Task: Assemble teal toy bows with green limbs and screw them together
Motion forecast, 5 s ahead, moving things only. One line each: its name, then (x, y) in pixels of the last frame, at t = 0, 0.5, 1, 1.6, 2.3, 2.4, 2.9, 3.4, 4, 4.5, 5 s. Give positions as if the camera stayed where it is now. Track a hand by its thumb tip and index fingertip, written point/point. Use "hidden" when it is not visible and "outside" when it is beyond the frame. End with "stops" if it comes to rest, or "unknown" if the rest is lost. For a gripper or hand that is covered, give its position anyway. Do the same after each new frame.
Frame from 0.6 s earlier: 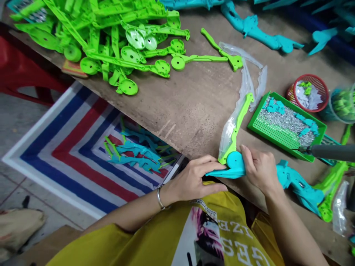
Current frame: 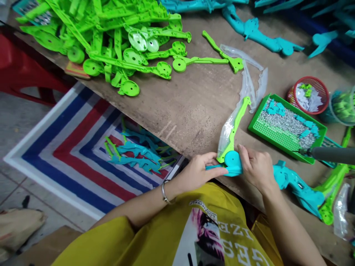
teal toy bow with green limbs: (278, 175) (276, 162) (276, 160) (276, 164) (272, 163) (272, 162) (273, 162) (274, 162) (237, 150) (226, 145) (236, 150)
gray hanging electric screwdriver: (335, 154) (335, 154) (335, 154) (335, 154) (354, 128) outside (339, 150) (343, 144) (307, 180) hidden hidden
left hand: (228, 173)/(226, 162) (224, 154)/(218, 157) (225, 149)/(218, 152) (222, 156)/(216, 153) (216, 156)/(212, 155) (216, 155)/(212, 155) (217, 154)/(213, 153) (216, 154)/(214, 152) (216, 155)/(218, 155) (215, 154)/(218, 156) (213, 152)/(212, 150)
right hand: (238, 147)/(239, 160) (237, 132)/(235, 144) (240, 131)/(238, 138) (343, 133)/outside (331, 117)/outside (339, 125)/outside (322, 126)/(322, 125) (326, 124)/(327, 126) (246, 164)/(253, 153) unknown

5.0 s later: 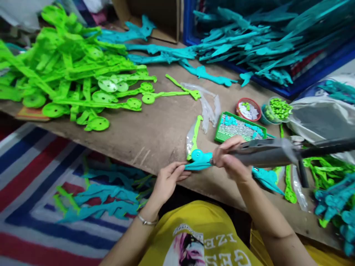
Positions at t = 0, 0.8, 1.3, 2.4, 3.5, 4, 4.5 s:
teal toy bow with green limbs: (208, 159) (224, 156) (241, 159) (227, 159) stops
left hand: (188, 165)/(188, 164) (265, 161)/(261, 133) (244, 153)/(243, 144) (250, 165)/(250, 167) (248, 174)/(252, 169) (241, 168)/(243, 149) (238, 165)/(242, 148)

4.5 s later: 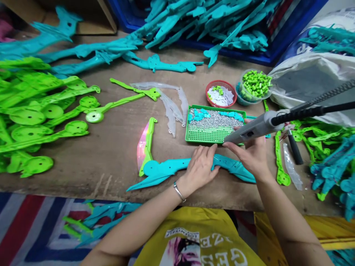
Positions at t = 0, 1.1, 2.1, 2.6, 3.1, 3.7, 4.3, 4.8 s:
gray hanging electric screwdriver: (254, 128) (251, 124) (274, 159) (276, 161) (275, 143) (275, 127) (288, 140) (263, 149)
left hand: (217, 165)/(217, 145) (228, 180)/(233, 170) (228, 180)/(232, 169) (228, 181)/(233, 169) (229, 180)/(232, 169) (230, 182)/(235, 169) stops
right hand: (227, 143)/(241, 128) (221, 127)/(227, 122) (234, 154)/(236, 158) (236, 155)/(239, 155) unknown

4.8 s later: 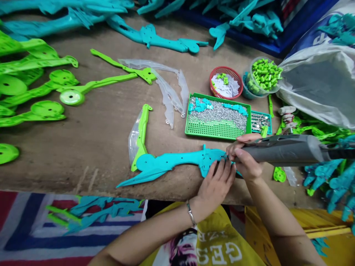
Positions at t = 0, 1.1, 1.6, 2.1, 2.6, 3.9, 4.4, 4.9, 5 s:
gray hanging electric screwdriver: (284, 151) (297, 128) (336, 133) (346, 172) (324, 151) (340, 164) (285, 162) (298, 136) (292, 135)
right hand: (237, 150)/(242, 141) (260, 126)/(263, 125) (278, 127)/(282, 122) (282, 160)/(289, 153) (268, 156)/(270, 147) (275, 158)/(281, 147) (241, 162)/(242, 159) (249, 138)/(256, 126) (244, 138)/(253, 123)

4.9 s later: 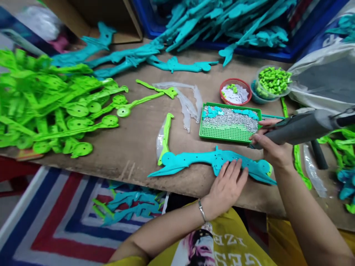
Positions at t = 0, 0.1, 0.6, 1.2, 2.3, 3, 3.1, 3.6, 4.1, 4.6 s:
teal toy bow with green limbs: (217, 159) (217, 157) (217, 166) (222, 166) (217, 162) (220, 165) stops
gray hanging electric screwdriver: (297, 129) (291, 128) (265, 126) (265, 126) (265, 126) (281, 131) (282, 128) (265, 107) (258, 107) (285, 112)
left hand: (240, 183)/(247, 169) (235, 183)/(242, 165) (221, 179)/(221, 154) (218, 168)/(217, 147) (246, 162)/(244, 147) (193, 161)/(190, 164) (161, 159)/(164, 162) (198, 186)/(207, 179) (213, 188)/(215, 186) (216, 190)/(216, 185)
right hand: (254, 135)/(261, 124) (250, 135)/(258, 122) (269, 160)/(270, 148) (242, 150)/(259, 123) (220, 125)/(215, 120) (238, 141)/(246, 122) (239, 139)/(246, 121) (235, 108)/(239, 102) (231, 110)/(235, 107) (239, 115)/(242, 110)

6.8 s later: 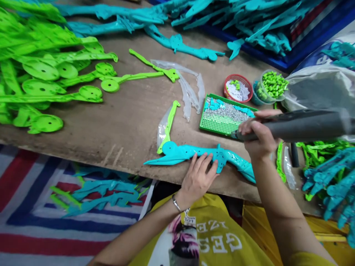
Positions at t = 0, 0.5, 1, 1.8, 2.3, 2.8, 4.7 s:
teal toy bow with green limbs: (219, 157) (220, 158) (218, 157) (218, 157) (218, 156) (196, 153) (187, 153)
gray hanging electric screwdriver: (297, 126) (278, 173) (267, 163) (259, 108) (271, 129) hidden (214, 140)
left hand: (217, 174)/(218, 163) (218, 175)/(218, 163) (217, 175)/(218, 163) (217, 175)/(220, 163) (216, 175)/(220, 163) (215, 176)/(220, 165) (215, 177)/(219, 171)
right hand: (253, 125)/(256, 120) (240, 168)/(244, 162) (235, 167)/(234, 157) (232, 107)/(236, 106) (228, 130)/(232, 122) unknown

